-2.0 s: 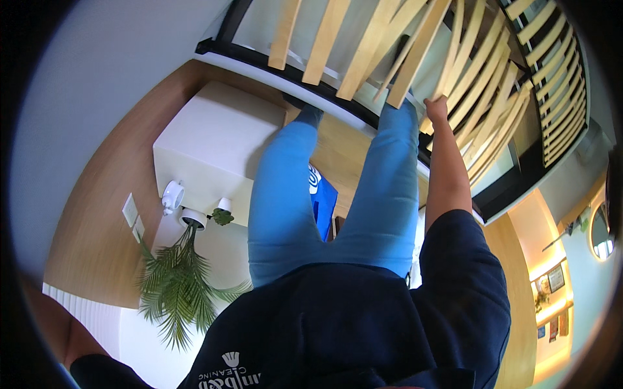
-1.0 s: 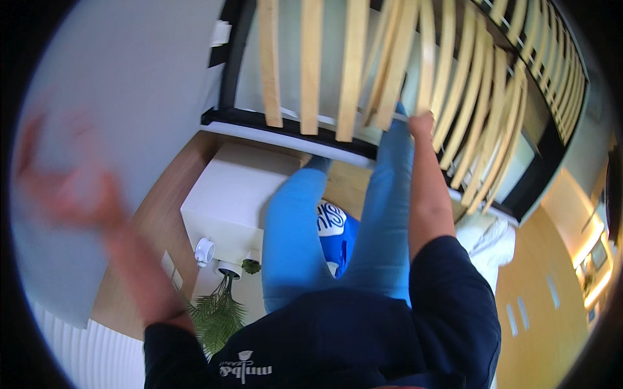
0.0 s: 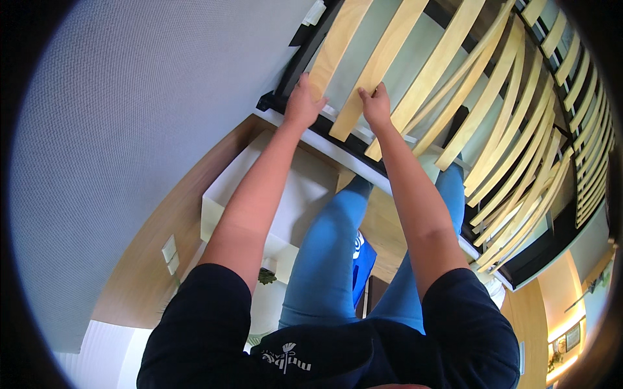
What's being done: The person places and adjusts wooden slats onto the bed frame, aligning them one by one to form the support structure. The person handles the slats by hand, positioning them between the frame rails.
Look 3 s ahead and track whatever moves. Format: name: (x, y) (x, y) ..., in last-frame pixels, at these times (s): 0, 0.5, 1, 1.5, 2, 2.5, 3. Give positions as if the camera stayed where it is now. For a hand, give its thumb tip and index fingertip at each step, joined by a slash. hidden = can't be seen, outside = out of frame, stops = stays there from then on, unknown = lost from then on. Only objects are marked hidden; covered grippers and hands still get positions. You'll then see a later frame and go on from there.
strap-linked set of wooden bed slats: (484, 102) (484, 105) (487, 95) (493, 85) (491, 90) (493, 83) (505, 88)
left hand: (325, 100)/(308, 76) (290, 93)/(278, 63) (293, 106)/(281, 76) (295, 106)/(284, 77) (290, 99)/(280, 70) (291, 97)/(278, 68) unknown
right hand: (358, 88)/(368, 88) (338, 79)/(349, 77) (351, 69)/(368, 50) (337, 18)/outside (330, 8)/outside (331, 6)/outside (424, 144)/(448, 121)

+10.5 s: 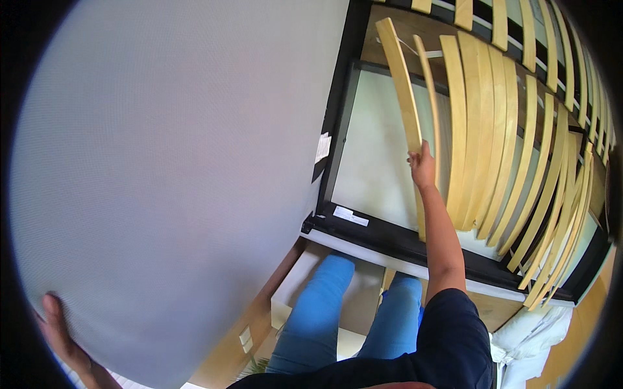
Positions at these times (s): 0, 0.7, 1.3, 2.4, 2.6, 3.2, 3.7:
strap-linked set of wooden bed slats: (492, 146) (488, 142) (494, 121) (494, 121) (494, 121) (494, 121) (482, 137)
right hand: (413, 154)/(419, 141) (380, 131)/(385, 137) outside outside (410, 3)/outside (416, 5)/outside (389, 114)/(411, 103)

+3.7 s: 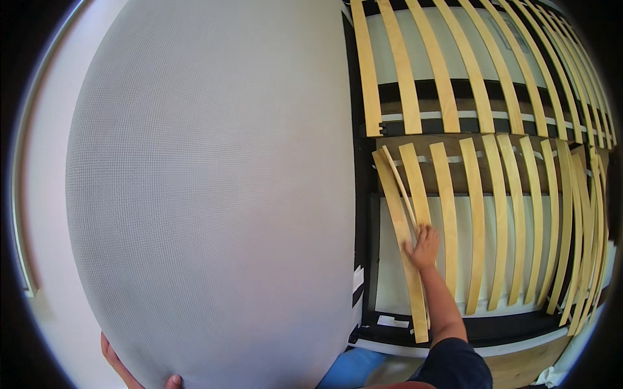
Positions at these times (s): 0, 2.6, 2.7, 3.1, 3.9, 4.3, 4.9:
strap-linked set of wooden bed slats: (492, 224) (472, 279) (474, 277) (481, 278) (527, 288) (526, 303) (525, 272)
right hand: (409, 233)/(425, 217) (365, 253)/(382, 244) (369, 251)/(386, 243) (365, 257)/(383, 247) (466, 253)/(466, 247) (518, 295)/(508, 282) (517, 300)/(505, 287)

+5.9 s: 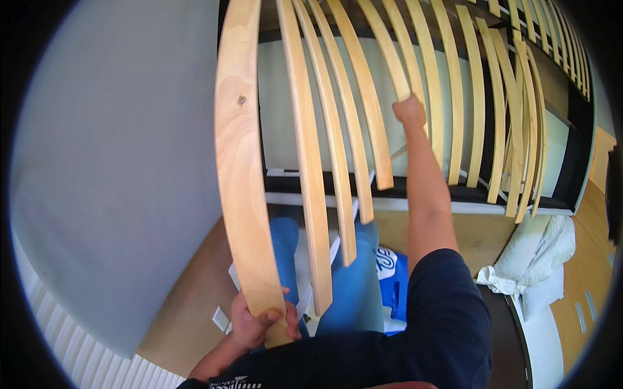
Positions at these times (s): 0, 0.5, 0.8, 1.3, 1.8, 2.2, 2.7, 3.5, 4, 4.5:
strap-linked set of wooden bed slats: (404, 88) (442, 130) (438, 116) (428, 65) (399, 66) (396, 66) (398, 66) (398, 112) (391, 75) (394, 74)
left hand: (272, 313)/(282, 286) (267, 333)/(268, 303) (277, 306)/(263, 283) (228, 216)/(217, 198) (242, 157)/(236, 152) (242, 158)/(242, 154) (251, 151)/(249, 152) (254, 155)/(243, 146) (258, 136)/(255, 113) (245, 97)/(247, 73)
right hand: (398, 108)/(409, 101) (474, 176)/(477, 163) (469, 212)/(476, 199) (467, 160)/(474, 149) (443, 151)/(451, 141) (442, 156)/(449, 147) (441, 165)/(448, 151) (436, 166)/(444, 154) (420, 168)/(431, 156) (422, 172)/(433, 160)

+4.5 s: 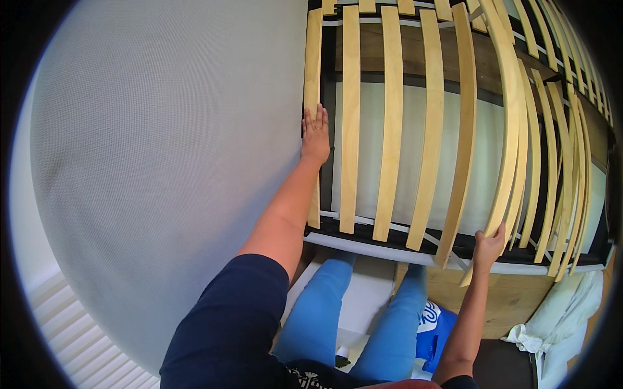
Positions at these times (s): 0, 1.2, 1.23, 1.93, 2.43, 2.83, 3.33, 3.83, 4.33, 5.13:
strap-linked set of wooden bed slats: (467, 131) (459, 175) (459, 176) (453, 174) (457, 138) (458, 139) (458, 140) (462, 145) (458, 142) (464, 146)
left hand: (318, 135)/(322, 110) (325, 85)/(339, 67) (324, 85)/(339, 66) (334, 83)/(328, 53) (323, 84)/(302, 61) (330, 82)/(307, 58) (314, 79)/(309, 56) (312, 72)/(306, 54) (314, 36)/(312, 18) (323, 31)/(318, 7)
right hand: (481, 233)/(493, 222) (481, 238)/(492, 229) (481, 239)/(492, 230) (479, 236)/(493, 228) (474, 243)/(492, 232) (474, 246)/(493, 233) (474, 245)/(496, 234) (476, 247)/(496, 236) (473, 251)/(493, 239) (474, 255)/(496, 245)

